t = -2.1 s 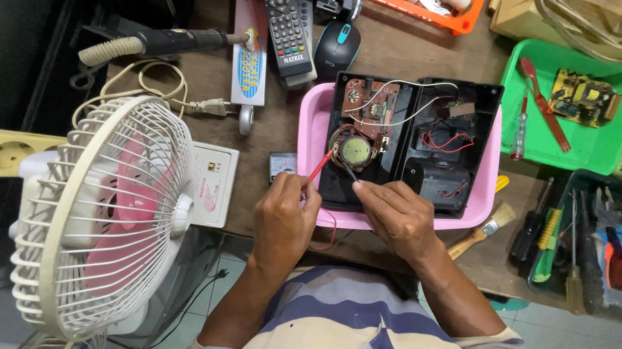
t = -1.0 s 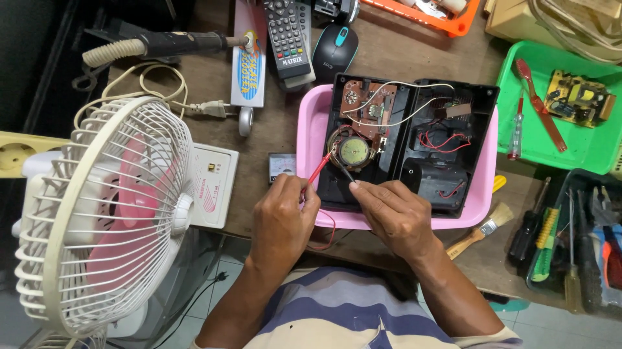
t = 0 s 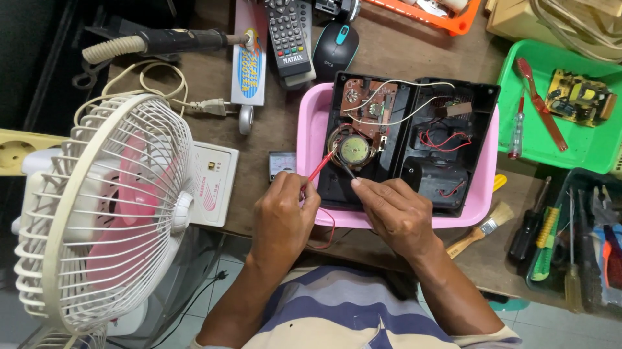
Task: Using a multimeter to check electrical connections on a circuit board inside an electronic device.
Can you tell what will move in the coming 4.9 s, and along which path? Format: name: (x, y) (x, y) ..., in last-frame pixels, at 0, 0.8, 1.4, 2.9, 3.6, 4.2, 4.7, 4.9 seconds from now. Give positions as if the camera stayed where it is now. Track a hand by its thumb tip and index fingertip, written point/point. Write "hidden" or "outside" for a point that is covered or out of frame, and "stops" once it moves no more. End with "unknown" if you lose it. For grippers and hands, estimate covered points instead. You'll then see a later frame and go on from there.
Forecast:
red multimeter probe: (319, 169) (314, 166) (316, 168) (333, 140) (332, 135) (328, 131) (325, 130) (332, 138)
black multimeter probe: (348, 171) (348, 172) (348, 171) (409, 163) (412, 153) (416, 146) (406, 162) (380, 158)
left hand: (308, 185)/(307, 186) (304, 184)/(303, 187) (306, 184)/(305, 185) (321, 157)/(321, 153) (322, 153)/(323, 145) (321, 148)/(318, 142) (318, 150)/(316, 145) (323, 155)/(323, 152)
right hand: (364, 192)/(351, 184) (364, 192)/(352, 185) (364, 192)/(352, 185) (416, 182)/(423, 183) (420, 181)/(416, 169) (432, 182)/(416, 164) (410, 191)/(403, 176) (389, 190)/(382, 178)

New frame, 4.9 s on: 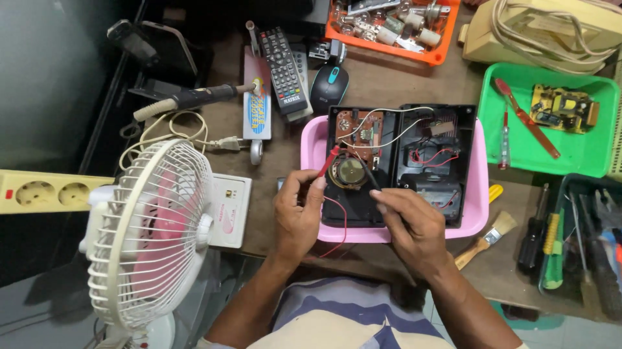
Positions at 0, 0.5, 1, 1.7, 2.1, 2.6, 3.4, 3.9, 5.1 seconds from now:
red multimeter probe: (328, 163) (356, 181) (362, 188) (355, 188) (356, 182) (352, 186) (352, 189) (357, 182) (358, 181)
black multimeter probe: (370, 177) (335, 161) (335, 168) (332, 163) (342, 161) (339, 162) (345, 164) stops
left hand: (321, 179)/(321, 176) (340, 194)/(342, 187) (296, 164)/(311, 161) (327, 172)/(340, 181) (346, 206)/(337, 182) (350, 196)/(347, 190) (347, 209)/(345, 197) (283, 222)/(284, 210) (282, 226)/(299, 216)
right hand: (381, 205)/(374, 195) (342, 188)/(339, 187) (353, 192)/(343, 184) (348, 191)/(336, 184) (349, 189)/(339, 181) (346, 191)/(340, 180) (352, 191)/(352, 180) (356, 183)/(356, 182) (355, 183)/(356, 182)

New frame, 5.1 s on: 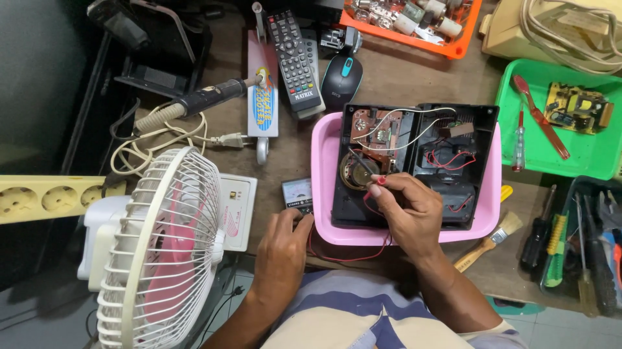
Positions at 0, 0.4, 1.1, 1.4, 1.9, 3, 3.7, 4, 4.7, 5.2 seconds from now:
red multimeter probe: (377, 184) (376, 184) (375, 185) (374, 186) (379, 186) (384, 185) (366, 189) (358, 182) (346, 167) (349, 166)
black multimeter probe: (364, 165) (362, 165) (361, 165) (360, 165) (366, 165) (372, 164) (381, 170) (383, 174) (374, 170) (369, 166)
left hand: (293, 228)/(311, 217) (295, 228)/(306, 229) (293, 230)/(308, 224) (290, 226)/(305, 229) (295, 229)/(308, 222) (382, 212)/(381, 181) (368, 200)/(365, 192) (361, 199)/(353, 189) (347, 185)/(342, 175) (348, 184)/(344, 175)
right hand: (374, 186)/(375, 184) (372, 188)/(374, 187) (372, 188)/(373, 186) (370, 189)/(372, 187) (375, 190)/(377, 188) (379, 188)/(380, 184) (384, 200)/(385, 187) (392, 198)/(389, 188) (382, 194)/(377, 185) (377, 188)/(370, 179)

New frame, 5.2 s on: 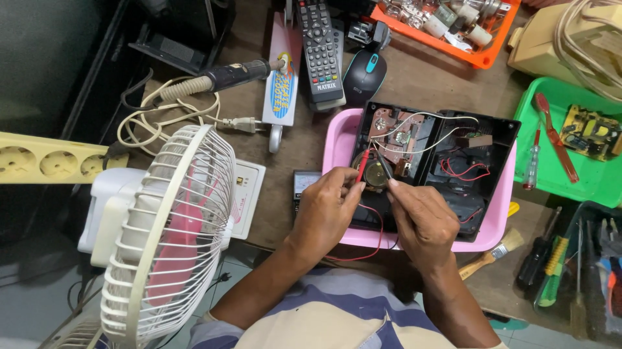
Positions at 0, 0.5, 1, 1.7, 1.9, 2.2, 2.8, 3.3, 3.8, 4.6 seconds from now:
black multimeter probe: (386, 169) (386, 166) (390, 171) (390, 166) (390, 165) (390, 166) (390, 166) (391, 167) (402, 158) (397, 145)
left hand: (360, 185)/(356, 175) (357, 182)/(355, 174) (371, 183)/(365, 179) (369, 182)/(363, 178) (368, 182)/(363, 178) (367, 182)/(363, 179) (368, 182)/(364, 179) (367, 182)/(363, 178) (369, 183)/(365, 178) (370, 176)/(366, 171)
right hand: (391, 192)/(387, 182) (395, 184)/(391, 177) (397, 183)/(401, 181) (398, 177)/(401, 178) (398, 178)/(401, 178) (399, 180)/(401, 181) (399, 180)/(402, 181) (400, 182)/(402, 182) (412, 175)/(416, 177) (405, 158)/(408, 160)

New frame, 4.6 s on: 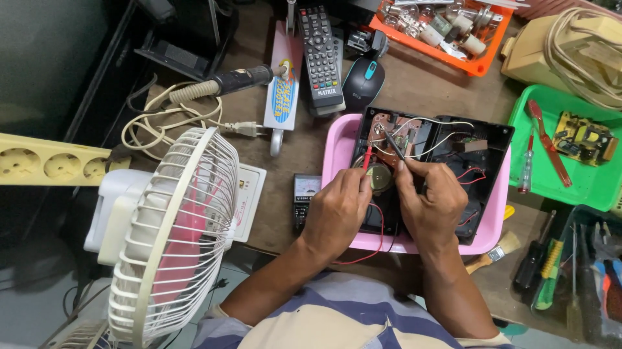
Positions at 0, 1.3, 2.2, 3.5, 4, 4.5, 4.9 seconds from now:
red multimeter probe: (366, 159) (368, 155) (360, 168) (364, 176) (364, 175) (366, 171) (366, 163)
black multimeter probe: (395, 148) (394, 149) (424, 164) (428, 179) stops
left hand: (368, 178)/(365, 174) (370, 174)/(367, 170) (361, 183)/(357, 177) (364, 192)/(359, 184) (362, 191)/(358, 185) (362, 190)/(361, 182) (364, 180)/(363, 168)
right hand: (402, 161)/(406, 163) (402, 164)/(406, 165) (432, 179)/(435, 183) unknown

